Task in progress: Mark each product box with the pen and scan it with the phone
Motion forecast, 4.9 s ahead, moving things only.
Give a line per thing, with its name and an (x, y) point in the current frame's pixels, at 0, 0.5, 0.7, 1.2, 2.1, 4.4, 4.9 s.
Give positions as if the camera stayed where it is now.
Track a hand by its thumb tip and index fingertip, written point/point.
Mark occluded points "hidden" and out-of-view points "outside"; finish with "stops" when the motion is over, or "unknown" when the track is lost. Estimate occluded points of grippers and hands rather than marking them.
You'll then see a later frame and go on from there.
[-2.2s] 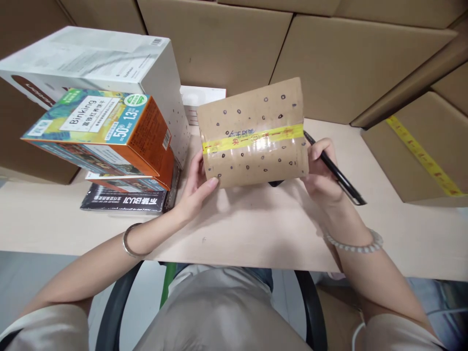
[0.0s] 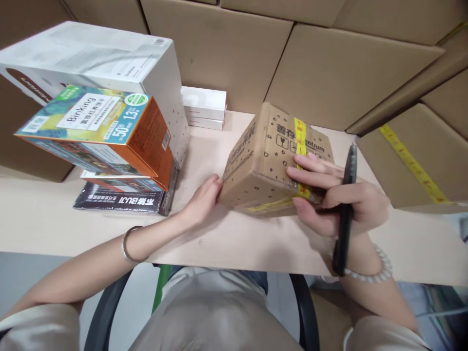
small brown cardboard box with yellow tape: (276, 164) (271, 165) (273, 165) (270, 166) (268, 169) (228, 141) (232, 140)
black pen: (346, 210) (356, 160) (349, 117) (282, 77) (282, 74) hidden hidden
right hand: (283, 196)/(316, 214) (320, 134)/(296, 144) (273, 113)/(272, 131) (216, 89)/(234, 124) (222, 136)/(242, 132) (270, 153)/(274, 157) unknown

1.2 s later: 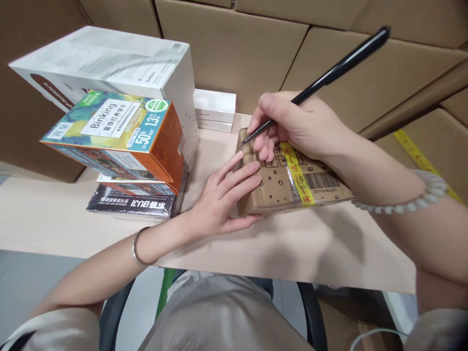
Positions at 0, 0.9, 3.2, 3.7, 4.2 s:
small brown cardboard box with yellow tape: (289, 174) (286, 177) (243, 146) (246, 145) (245, 135)
left hand: (259, 222)/(261, 180) (259, 224)/(260, 180) (249, 216)/(221, 164) (248, 211)/(227, 162) (255, 197)/(226, 150)
right hand: (240, 96)/(254, 130) (239, 141)/(261, 139) (279, 156)/(283, 161) unknown

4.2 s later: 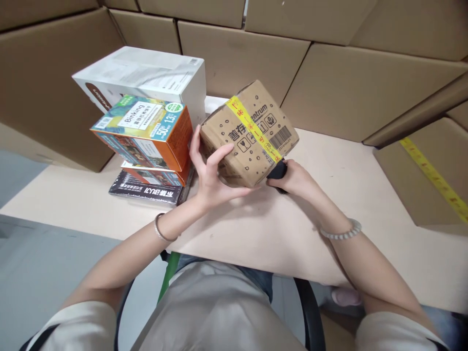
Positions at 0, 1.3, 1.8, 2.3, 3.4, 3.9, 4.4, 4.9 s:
small brown cardboard box with yellow tape: (247, 135) hidden hidden (255, 118) (248, 144) (261, 135) (260, 127) (264, 127)
black smartphone: (279, 173) (299, 171) (299, 182) (290, 189) (280, 190) (279, 194) stops
right hand: (267, 182)/(276, 168) (267, 199)/(282, 141) (262, 215)/(284, 147) (273, 214)/(272, 151) (267, 194)/(282, 188) (265, 166)/(276, 166) (259, 155)/(275, 166) (265, 154)/(280, 172)

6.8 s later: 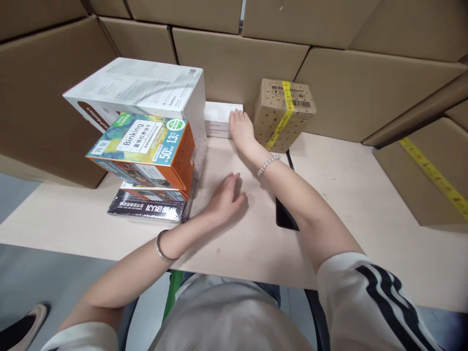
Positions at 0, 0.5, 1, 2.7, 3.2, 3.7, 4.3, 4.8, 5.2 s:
black pen: (290, 159) (290, 159) (290, 159) (323, 168) (314, 177) (303, 170) (319, 182) (360, 187) (369, 179)
flat white box with red logo: (222, 114) (220, 126) (241, 175) (242, 175) (262, 188) (269, 203) (279, 196) (303, 197) (259, 192)
left hand: (242, 193)/(240, 174) (239, 182)/(236, 170) (232, 161)/(242, 165) (232, 174)/(250, 183) unknown
right hand: (234, 122)/(229, 111) (227, 139)/(233, 131) (240, 197)/(242, 188) (296, 154)/(293, 164) (279, 164)/(290, 167) (274, 160)/(286, 174) (297, 176)/(303, 178) (362, 155)/(331, 185) (352, 139)/(332, 152)

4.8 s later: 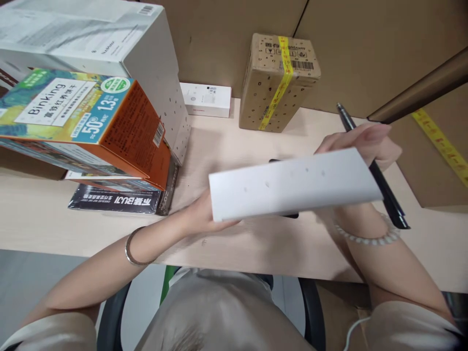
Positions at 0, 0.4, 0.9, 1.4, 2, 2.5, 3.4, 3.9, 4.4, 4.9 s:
black pen: (373, 168) (383, 157) (381, 163) (337, 194) (333, 199) (303, 140) (270, 148) (270, 148) (270, 148) hidden
black smartphone: (284, 189) (284, 189) (284, 189) (284, 189) (284, 189) (284, 189) (284, 189) (272, 179) (287, 154) hidden
flat white box with red logo: (292, 185) (237, 181) (241, 200) (244, 200) (244, 201) (236, 189) (230, 180) (230, 180) (232, 183) (232, 186)
left hand: (251, 222)/(246, 196) (223, 173)/(235, 172) (227, 160)/(242, 175) (240, 179)/(224, 171) (241, 181)/(225, 171) (230, 166)/(219, 165) (221, 159)/(210, 156) (221, 160)/(209, 156) (222, 161)/(212, 156) (226, 160)/(213, 165)
right hand: (382, 120)/(332, 166) (365, 102)/(337, 124) (327, 124)/(331, 139) (251, 182)/(269, 185) (254, 182)/(267, 189) (309, 140)/(316, 142) (258, 176)/(283, 187) (269, 195)/(269, 172) (287, 180)/(299, 147) (268, 196)/(268, 148)

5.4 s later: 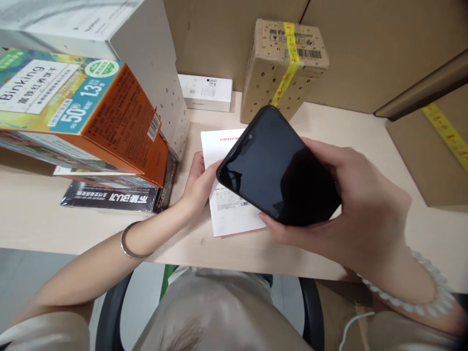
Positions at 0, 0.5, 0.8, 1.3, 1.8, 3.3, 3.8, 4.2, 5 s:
black smartphone: (279, 168) (275, 169) (271, 168) (273, 160) (273, 166) (280, 147) (287, 156) (274, 173) (265, 185)
right hand: (270, 198)/(288, 141) (272, 195)/(285, 152) (264, 194)/(281, 148) (262, 192)/(287, 144) (264, 196)/(284, 150) (266, 185)/(293, 132) (279, 174)/(288, 148) (269, 189)/(270, 165) (254, 201)/(253, 177)

